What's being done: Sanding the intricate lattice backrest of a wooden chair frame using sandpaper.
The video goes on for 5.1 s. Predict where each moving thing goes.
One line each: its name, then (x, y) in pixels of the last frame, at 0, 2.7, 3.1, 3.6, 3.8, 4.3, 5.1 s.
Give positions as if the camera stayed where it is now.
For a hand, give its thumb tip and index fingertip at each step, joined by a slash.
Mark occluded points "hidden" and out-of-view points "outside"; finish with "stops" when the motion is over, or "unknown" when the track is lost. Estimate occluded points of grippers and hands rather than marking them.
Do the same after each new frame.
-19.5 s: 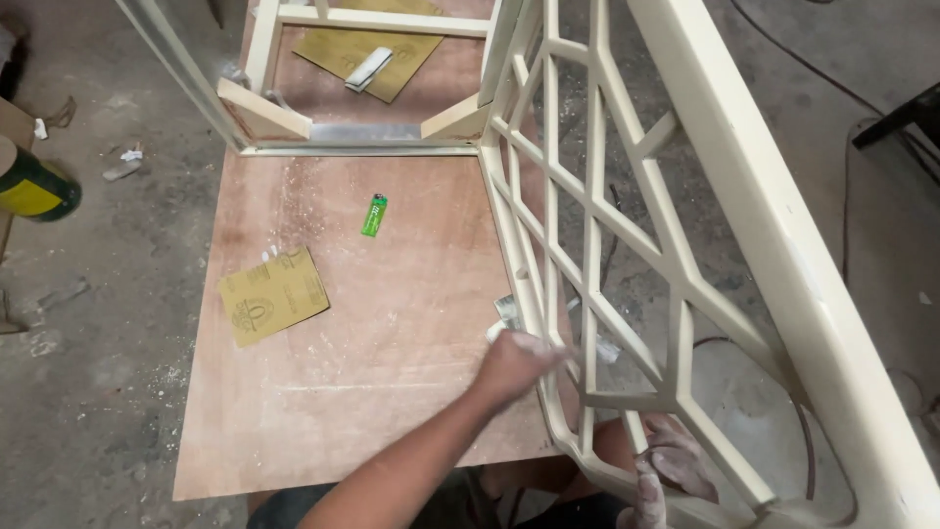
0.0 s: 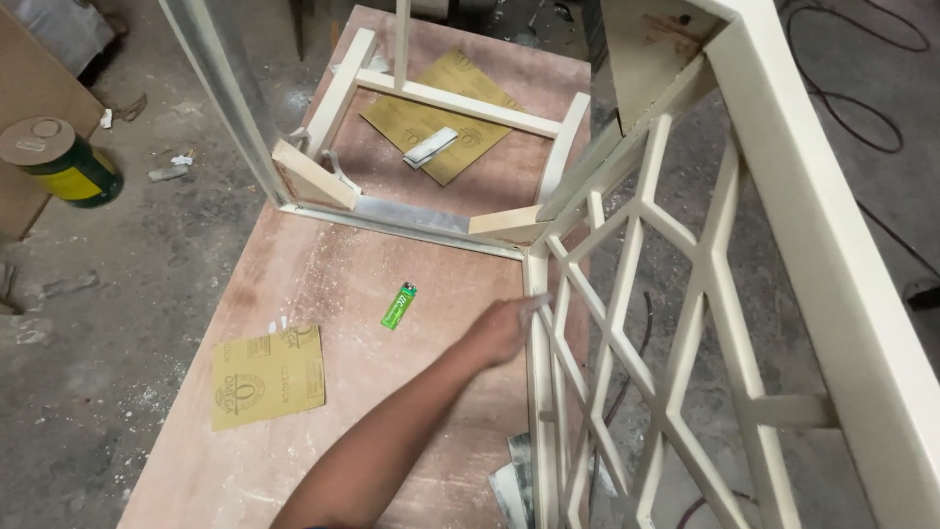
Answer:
small folded sandpaper strip: (535, 303) (542, 489) outside outside outside outside outside
left hand: (525, 315)/(548, 300) (542, 499)/(553, 467) outside outside outside outside outside

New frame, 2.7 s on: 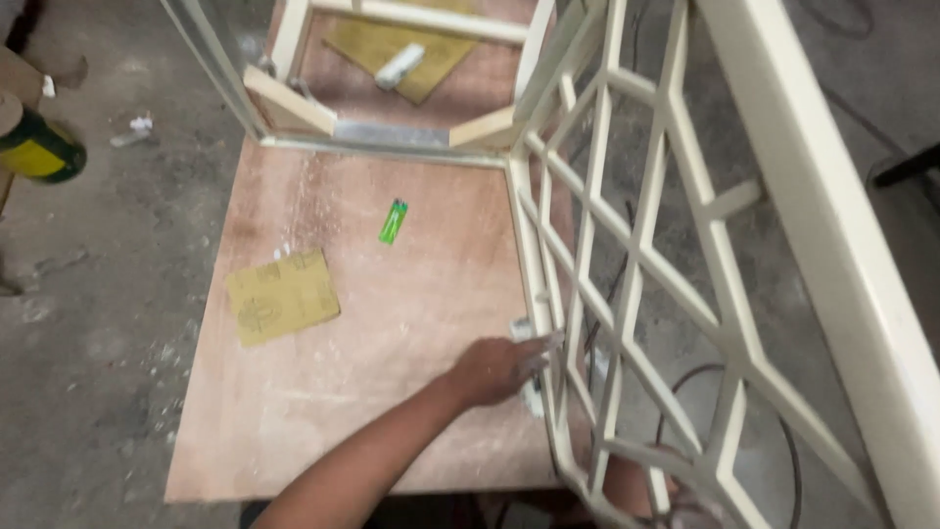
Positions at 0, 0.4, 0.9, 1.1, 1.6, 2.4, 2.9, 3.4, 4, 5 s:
small folded sandpaper strip: (546, 344) (569, 413) (572, 404) (555, 402) (550, 392) (560, 447) (554, 419) (548, 453) (552, 445) (557, 449)
left hand: (548, 348)/(555, 328) (554, 423)/(581, 390) (568, 442)/(585, 390) (548, 428)/(571, 388) (531, 405)/(564, 395) (544, 444)/(580, 441) (532, 441)/(576, 434) (530, 468)/(559, 446) (533, 451)/(565, 445) (537, 448)/(568, 450)

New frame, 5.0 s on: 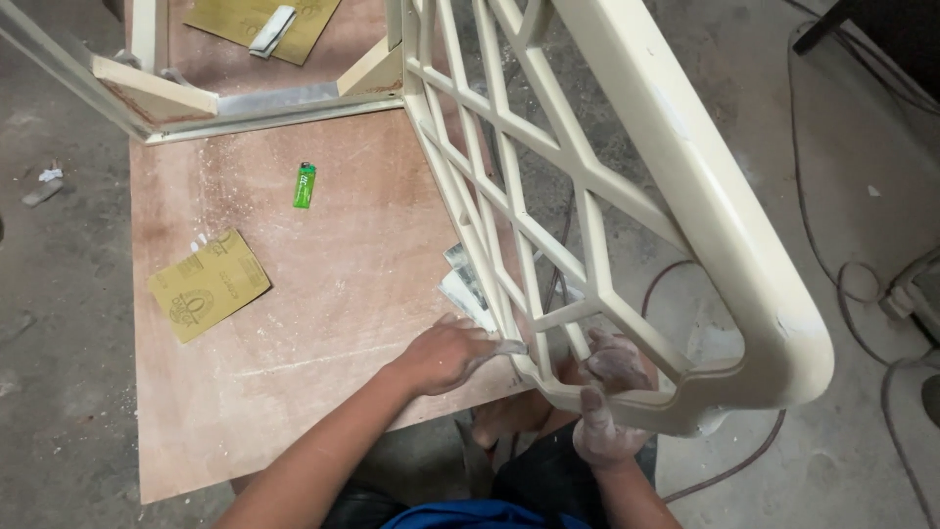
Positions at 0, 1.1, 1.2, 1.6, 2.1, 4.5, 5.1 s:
small folded sandpaper strip: (508, 348) (509, 353) (505, 349) (518, 367) (516, 377) (338, 369) (338, 369)
left hand: (488, 353)/(520, 347) (497, 363)/(515, 352) (495, 359)/(520, 344) (496, 376)/(520, 360) (492, 385)/(518, 368) (435, 305)/(418, 272) (436, 249)/(418, 239)
right hand: (587, 387)/(592, 367) (586, 387)/(593, 366) (586, 388)/(592, 366) (587, 387)/(591, 366) (590, 387)/(603, 367) (541, 417)/(567, 414) (581, 378)/(614, 398)

